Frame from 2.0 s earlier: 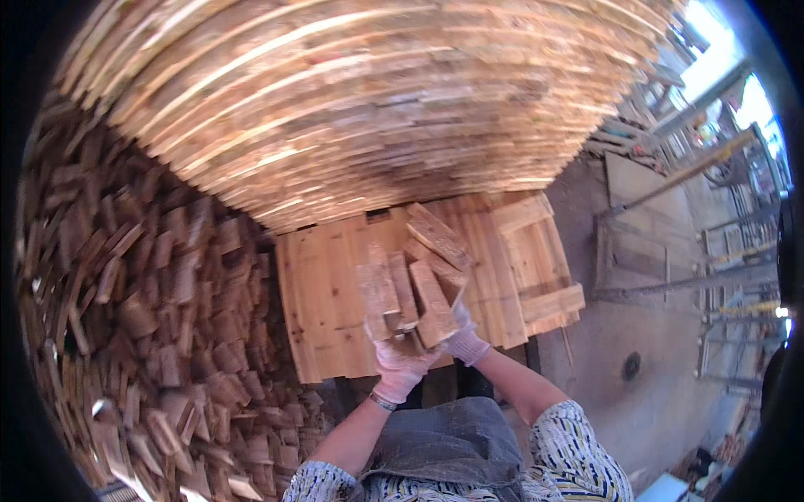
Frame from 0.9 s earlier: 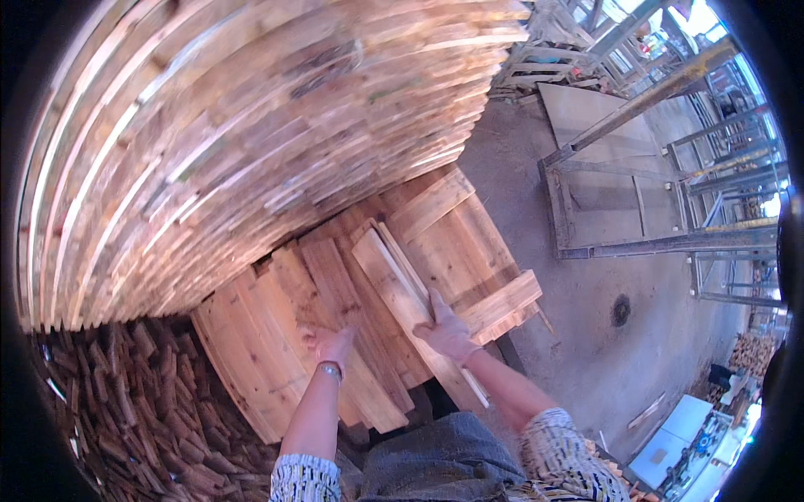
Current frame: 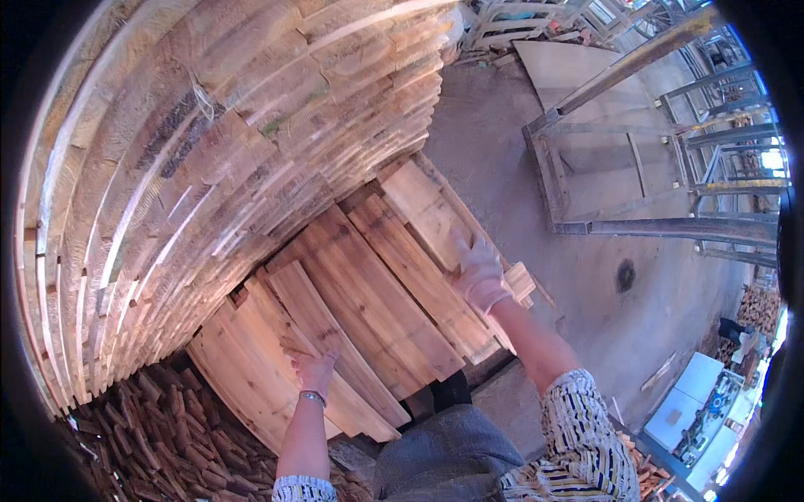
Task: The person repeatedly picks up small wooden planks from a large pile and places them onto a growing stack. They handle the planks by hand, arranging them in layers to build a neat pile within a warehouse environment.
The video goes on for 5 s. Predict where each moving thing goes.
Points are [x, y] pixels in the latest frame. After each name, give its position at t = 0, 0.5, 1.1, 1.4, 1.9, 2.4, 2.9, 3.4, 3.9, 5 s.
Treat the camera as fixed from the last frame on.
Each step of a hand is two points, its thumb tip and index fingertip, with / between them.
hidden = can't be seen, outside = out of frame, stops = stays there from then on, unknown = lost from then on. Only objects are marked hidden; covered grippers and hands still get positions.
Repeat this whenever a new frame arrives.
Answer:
long wooden plank: [314, 358] [314, 362] [319, 362] [298, 402] [322, 364] [331, 363] [334, 395] stops
wooden plank: hidden hidden hidden hidden hidden [282, 364] [282, 364] [266, 400] [244, 327] [245, 319]
wooden plank: [329, 339] [329, 339] [329, 339] [332, 335] [378, 317] [398, 323] [441, 312] [445, 301] [392, 265] [348, 227]
wooden plank: hidden hidden [314, 338] [323, 337] [389, 332] [405, 341] [441, 332] [440, 330] [425, 328] [425, 328]
bunch of pale wooden planks: [446, 248] [458, 236] [446, 253] stops
left hand: [338, 351]/[285, 353] [335, 353]/[284, 356] [332, 354]/[284, 355] [313, 399]/[272, 394] [331, 371]/[285, 369] [343, 386]/[297, 371] [285, 381]/[261, 360] [292, 392]/[275, 374] [243, 322]/[230, 308] [243, 338]/[218, 317]
right hand: [447, 282]/[449, 239] [461, 242]/[467, 211] [389, 321]/[397, 279] [330, 367]/[342, 325] [391, 355]/[396, 310] [422, 353]/[419, 307] [473, 340]/[464, 295] [477, 331]/[466, 286] [426, 283]/[404, 246] [345, 243]/[319, 230]

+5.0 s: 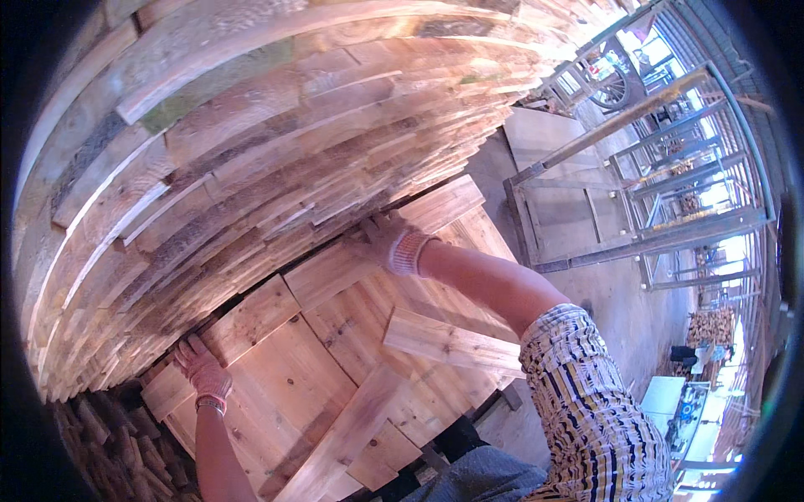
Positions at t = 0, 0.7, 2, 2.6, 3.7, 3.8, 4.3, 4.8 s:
long wooden plank: [345, 433] [335, 442] outside [355, 500] [325, 479] [325, 477] [314, 483] [314, 483]
wooden plank: [220, 345] [204, 353] stops
wooden plank: [383, 241] [370, 251] stops
wooden plank: [459, 345] [461, 342] [532, 406] [523, 362] [470, 365] [471, 362] [471, 372] [471, 372]
left hand: [215, 369]/[185, 338] [362, 453]/[318, 427] outside outside/[320, 487] [330, 469]/[319, 456] [334, 469]/[322, 456] [391, 487]/[352, 484] outside
right hand: [373, 259]/[345, 242] [483, 376]/[491, 325] [536, 388]/[522, 390] [517, 360]/[514, 345] [497, 364]/[469, 345] [499, 362]/[472, 343] [467, 475]/[437, 458] [433, 484]/[400, 474]

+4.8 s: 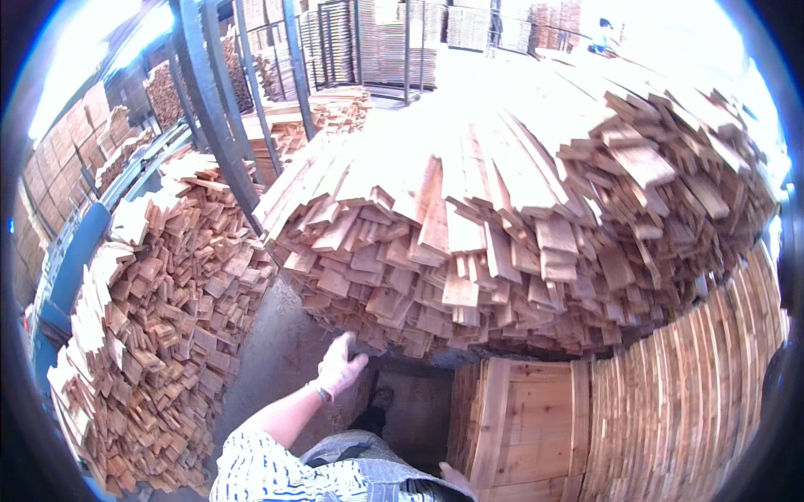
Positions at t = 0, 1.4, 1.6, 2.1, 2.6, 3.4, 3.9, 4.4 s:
bundle of wooden planks: hidden [355, 141] [356, 189] [370, 226] [371, 286] [569, 462] [551, 450] [554, 401]
wooden plank: hidden [369, 164] [366, 216] [374, 250] [362, 304] [537, 430] [532, 480] [533, 478]
knotty wooden plank: hidden [391, 165] [396, 207] [408, 256] [402, 302] [543, 459] outside outside
left hand: [359, 359]/[344, 339] [371, 252]/[365, 198] [316, 263]/[335, 255] [345, 266]/[372, 277] [338, 306]/[368, 312] [540, 431]/[527, 421] [534, 449]/[525, 437] [529, 409]/[537, 374]
right hand: [426, 477]/[438, 461] [388, 233]/[387, 190] [355, 318]/[354, 267] [422, 285]/[428, 282] [404, 331]/[407, 317] [520, 470]/[527, 461] outside [522, 472]/[535, 489]

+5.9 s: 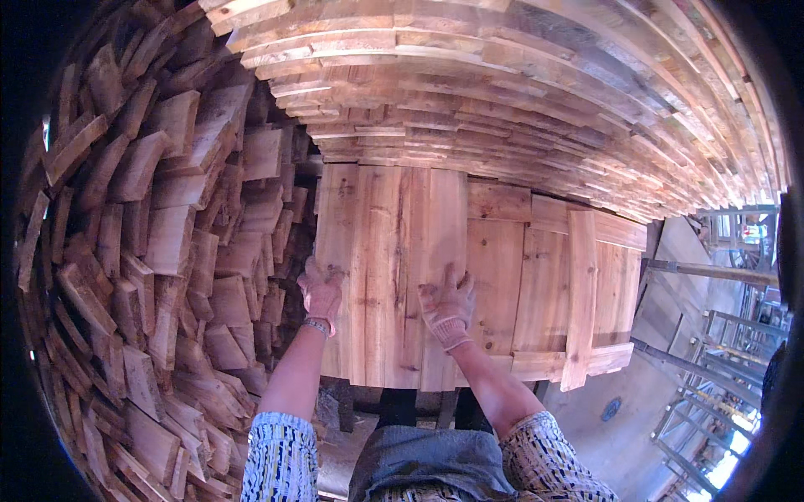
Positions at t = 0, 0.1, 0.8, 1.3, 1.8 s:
knotty wooden plank: [579, 299] [579, 299] [532, 294] [509, 285] [510, 278]
left hand: [341, 273]/[314, 259] [337, 281]/[314, 267] [330, 283]/[310, 274] [325, 289]/[315, 282] [339, 284]/[318, 282]
right hand: [424, 289]/[456, 266] [442, 293]/[472, 268] [511, 316]/[544, 288] [488, 299]/[520, 279] [491, 301]/[510, 279]

